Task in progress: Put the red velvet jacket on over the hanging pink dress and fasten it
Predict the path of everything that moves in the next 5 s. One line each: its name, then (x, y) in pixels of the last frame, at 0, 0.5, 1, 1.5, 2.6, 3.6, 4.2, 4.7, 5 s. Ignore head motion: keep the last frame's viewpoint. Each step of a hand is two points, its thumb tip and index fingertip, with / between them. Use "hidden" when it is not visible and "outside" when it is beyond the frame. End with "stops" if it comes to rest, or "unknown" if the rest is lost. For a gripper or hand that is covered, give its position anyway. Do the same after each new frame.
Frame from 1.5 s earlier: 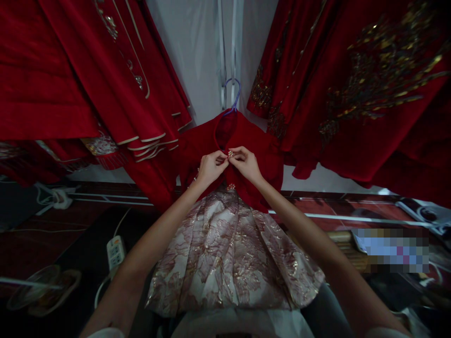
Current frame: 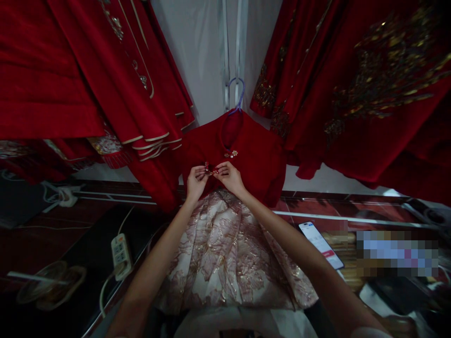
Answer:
left hand: (209, 175)/(204, 169) (211, 171)/(208, 167) (208, 171)/(208, 169) (212, 195)/(207, 186) (215, 195)/(215, 192) (221, 195)/(218, 191) stops
right hand: (215, 175)/(218, 168) (214, 169)/(215, 165) (216, 167)/(214, 165) (230, 192)/(229, 187) (220, 196)/(222, 190) (225, 191)/(223, 190) (232, 191)/(230, 187) (227, 196)/(226, 190) (225, 197)/(225, 192)

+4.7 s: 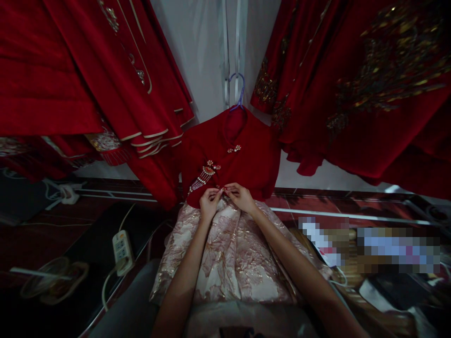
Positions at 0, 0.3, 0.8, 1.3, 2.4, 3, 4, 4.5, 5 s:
red velvet jacket: (231, 158) (231, 158) (231, 158) (231, 159) (232, 159) (233, 159) (231, 160) (232, 132) (233, 137)
left hand: (222, 192)/(219, 191) (221, 192)/(220, 191) (215, 173)/(215, 171) (215, 167)/(215, 166) (237, 151)/(239, 148) (239, 151)/(241, 149) (230, 149)/(228, 147) (215, 131)/(210, 133) (191, 131)/(192, 136)
right hand: (227, 193)/(226, 187) (225, 194)/(225, 189) (233, 189)/(232, 188) (233, 192)/(232, 190) (242, 195)/(239, 194) (241, 194)/(239, 192) (228, 131)/(237, 129) (270, 130)/(272, 123) (275, 123)/(275, 131)

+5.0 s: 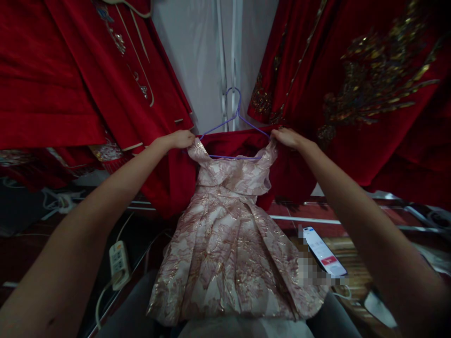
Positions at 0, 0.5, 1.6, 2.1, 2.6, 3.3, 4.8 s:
red velvet jacket: (231, 146) (249, 157) (221, 170) (204, 172) (199, 175) (204, 172) (182, 190)
left hand: (191, 141)/(191, 146) (191, 137)/(192, 139) (207, 180)/(203, 184) (244, 167)/(240, 168) (240, 172)/(236, 173) (250, 169)/(248, 172) (191, 149)/(192, 154)
right hand: (271, 133)/(271, 140) (274, 136)/(275, 149) (274, 199)/(270, 200) (291, 163)/(285, 162) (289, 160)/(283, 158) (275, 129)/(274, 133) (274, 131)/(278, 139)

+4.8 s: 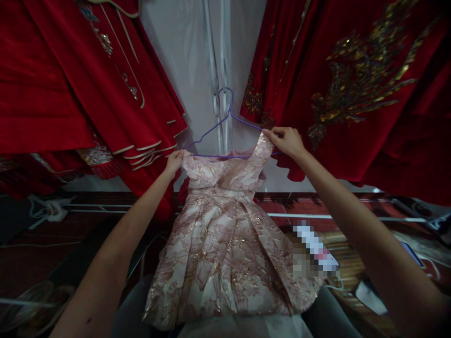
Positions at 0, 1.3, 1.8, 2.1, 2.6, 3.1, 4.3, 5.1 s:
red velvet jacket: (176, 192) hidden hidden hidden (171, 194) (170, 186) (190, 163) (193, 157)
pink brocade dress: (225, 232) (224, 227) (224, 222) (223, 225) (222, 229) (223, 228) (222, 232) (222, 232)
right hand: (266, 131)/(270, 139) (262, 132)/(261, 136) (262, 133)/(262, 137) (262, 133)/(261, 137) (262, 132)/(262, 136) (261, 130)/(262, 137) (235, 149)/(234, 151) (227, 151)/(227, 157)

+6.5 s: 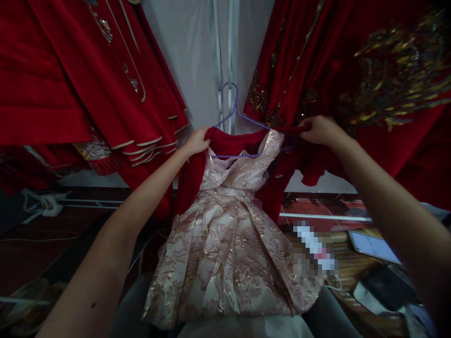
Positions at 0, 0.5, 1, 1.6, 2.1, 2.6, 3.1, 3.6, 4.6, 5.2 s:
red velvet jacket: (234, 146) (234, 145) (228, 156) (229, 159) (231, 160) (230, 162) stops
left hand: (208, 142)/(214, 132) (205, 138)/(206, 129) (217, 152)/(217, 146) (223, 161)/(218, 154) (222, 163)/(220, 160) (224, 164)/(224, 163) (228, 162)/(227, 164) (228, 166)/(227, 165) (222, 180)/(219, 181) (208, 172)/(200, 165)
right hand: (303, 136)/(297, 132) (303, 146)/(299, 140) (234, 156)/(232, 149) (231, 166)/(231, 155) (227, 159)/(225, 154) (230, 161)/(227, 156) (231, 160)/(228, 155) (229, 162)/(227, 155) (239, 180)/(239, 175) (218, 186)/(224, 175)

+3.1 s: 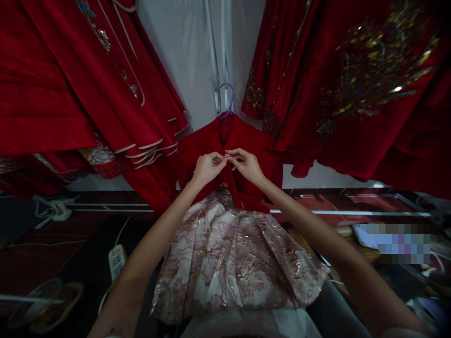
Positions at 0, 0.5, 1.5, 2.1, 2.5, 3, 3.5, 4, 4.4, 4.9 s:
left hand: (226, 161)/(226, 163) (227, 165)/(226, 164) (222, 179)/(219, 179) (208, 172)/(200, 165) (202, 173)/(198, 172) (206, 173)/(201, 171) (207, 174)/(204, 172) (205, 171)/(205, 170) (207, 172)/(206, 170) (207, 175)/(206, 171)
right hand: (229, 159)/(226, 154) (228, 161)/(226, 154) (238, 178)/(238, 173) (218, 184)/(223, 174) (209, 175)/(208, 171) (211, 177)/(209, 174) (211, 172)/(209, 168) stops

